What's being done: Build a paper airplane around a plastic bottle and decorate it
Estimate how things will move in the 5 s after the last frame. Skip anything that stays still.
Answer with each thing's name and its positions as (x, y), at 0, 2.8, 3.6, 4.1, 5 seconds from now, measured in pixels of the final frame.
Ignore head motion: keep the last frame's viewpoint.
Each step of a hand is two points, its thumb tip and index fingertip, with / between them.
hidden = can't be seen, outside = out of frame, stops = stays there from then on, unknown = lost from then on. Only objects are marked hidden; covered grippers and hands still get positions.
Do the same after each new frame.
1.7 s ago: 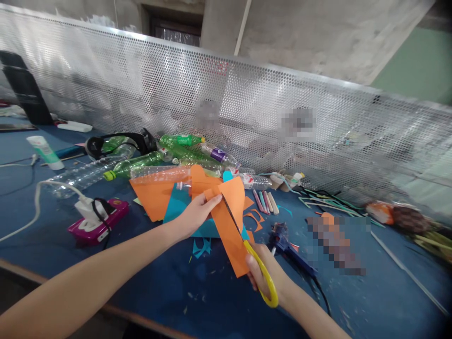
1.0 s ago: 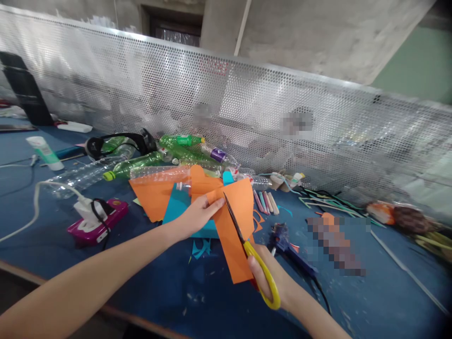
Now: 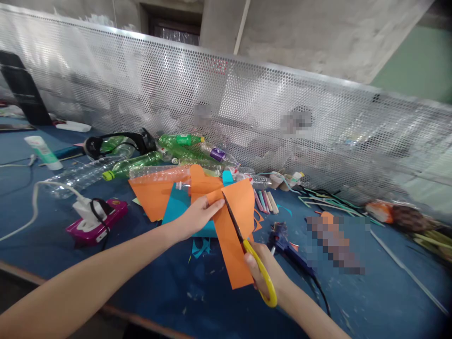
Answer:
scissors with yellow and red handles: (249, 250) (250, 240) (230, 245) (240, 240) (240, 240)
long orange paper strip: (232, 246) (220, 225) (236, 235) (236, 230) (256, 209)
plastic bottle airplane wrapped in orange paper: (204, 183) (204, 183) (204, 183) (204, 185) (213, 179)
left hand: (226, 200)/(233, 198) (209, 192)/(215, 198) (222, 199)/(221, 207) (206, 189)/(206, 182) (207, 154)/(205, 150)
right hand: (241, 253)/(247, 264) (254, 221)/(246, 253) (238, 235)/(233, 234) (238, 227)/(240, 230) (259, 219)/(260, 215)

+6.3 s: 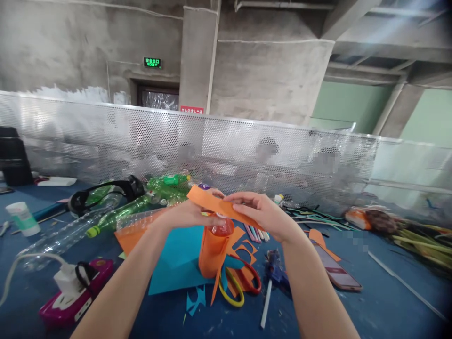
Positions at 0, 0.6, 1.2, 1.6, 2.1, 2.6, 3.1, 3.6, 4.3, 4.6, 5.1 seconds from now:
left hand: (223, 225)/(229, 199) (219, 215)/(221, 192) (220, 214)/(217, 204) (219, 212)/(217, 203) (213, 197)/(218, 194) (225, 213)/(226, 208) (224, 214)/(224, 211) (223, 209)/(222, 210) (228, 216)/(228, 209) (225, 213)/(227, 207) (223, 208)/(225, 210)
right hand: (233, 206)/(223, 203) (232, 208)/(222, 206) (232, 206)/(222, 204) (232, 206)/(221, 201) (229, 208)/(220, 204) (229, 210)/(228, 210) (230, 212)/(230, 211) (232, 212)/(231, 211) (233, 217)/(231, 209) (233, 213)/(228, 208) (231, 210)/(227, 209)

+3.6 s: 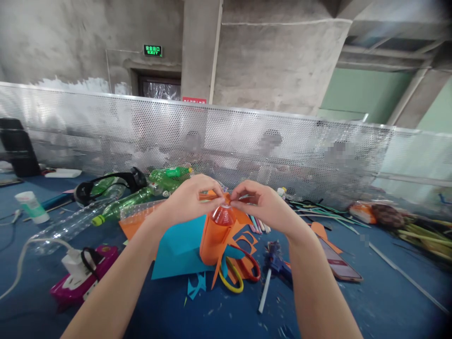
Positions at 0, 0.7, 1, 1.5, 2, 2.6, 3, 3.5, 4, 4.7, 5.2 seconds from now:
left hand: (224, 199)/(223, 201) (228, 206)/(229, 200) (226, 203)/(228, 197) (223, 199)/(225, 200) (222, 199)/(226, 197) (224, 197)/(222, 199) (221, 196)/(219, 197) (221, 195)/(219, 198) (219, 196)/(219, 197) (219, 195)/(220, 196) (217, 191)/(217, 196)
right hand: (233, 202)/(231, 201) (234, 207)/(231, 199) (234, 204)/(229, 199) (232, 201)/(228, 200) (231, 199)/(230, 198) (229, 198)/(229, 200) (228, 198)/(223, 186) (226, 199)/(222, 192) (226, 199)/(223, 194) (227, 200)/(227, 195) (227, 200)/(227, 196)

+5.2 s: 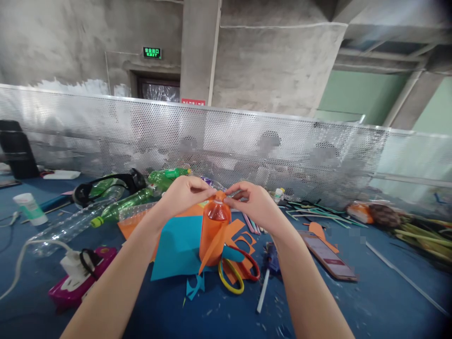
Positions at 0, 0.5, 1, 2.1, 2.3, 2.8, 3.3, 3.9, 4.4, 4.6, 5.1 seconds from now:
left hand: (215, 192)/(215, 197) (219, 192)/(217, 196) (219, 195)/(226, 190) (220, 197)/(225, 197) (221, 198)/(227, 196) (222, 196)/(225, 196) (215, 189)/(224, 195) (216, 195)/(219, 191) (215, 194)/(214, 194) (215, 194)/(217, 193) (217, 199)/(218, 191)

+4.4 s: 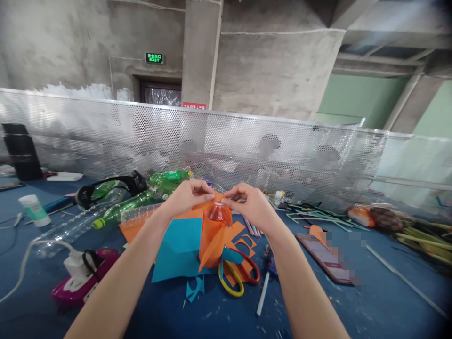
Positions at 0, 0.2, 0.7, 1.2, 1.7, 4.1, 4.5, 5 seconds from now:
long orange paper strip: (218, 198) (218, 197) (221, 196) (233, 184) (234, 198) (226, 308) (225, 312) (223, 308)
plastic bottle airplane wrapped in orange paper: (215, 237) (215, 237) (214, 237) (213, 229) (199, 199) (199, 214) stops
cream marker pen: hidden hidden hidden (261, 226) (261, 226) (265, 223) (262, 226) (253, 216)
left hand: (215, 196)/(214, 197) (215, 197)/(217, 196) (217, 201)/(218, 193) (215, 202)/(218, 187) (202, 193)/(197, 188) outside/(235, 317) outside/(229, 318) (223, 307)/(228, 294)
right hand: (223, 200)/(226, 198) (223, 199)/(225, 199) (220, 204)/(223, 198) (244, 186)/(239, 188) (239, 198)/(236, 198) (271, 223)/(275, 219) (264, 230)/(266, 229) (260, 219)/(258, 219)

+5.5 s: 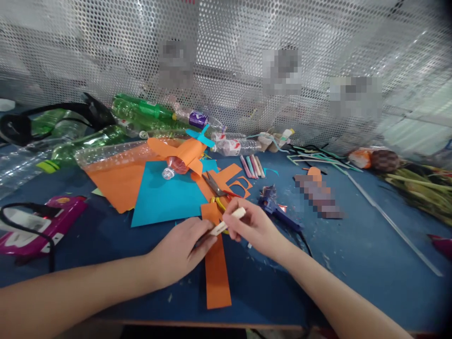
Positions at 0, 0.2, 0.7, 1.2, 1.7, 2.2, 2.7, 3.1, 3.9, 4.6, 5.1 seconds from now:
cream marker pen: (228, 221) (238, 234) (248, 213) (245, 218) (239, 231) (239, 231) (236, 233) (236, 236) (242, 227) stops
left hand: (214, 237)/(213, 241) (215, 238)/(217, 246) (215, 242)/(211, 233) (219, 320)/(225, 256) (218, 334)/(224, 256) (215, 336)/(227, 258) (217, 336)/(227, 258) (216, 333)/(227, 257) (218, 332)/(227, 258) (216, 334)/(228, 260) (207, 338)/(230, 269)
right hand: (222, 216)/(229, 219) (214, 231)/(224, 231) (238, 202)/(240, 211) (232, 205)/(237, 219) (219, 219)/(233, 228) (217, 222)/(230, 231) (212, 224)/(226, 235) (212, 230)/(226, 236) (219, 219)/(234, 227) (218, 215)/(229, 226) (225, 209)/(234, 222)

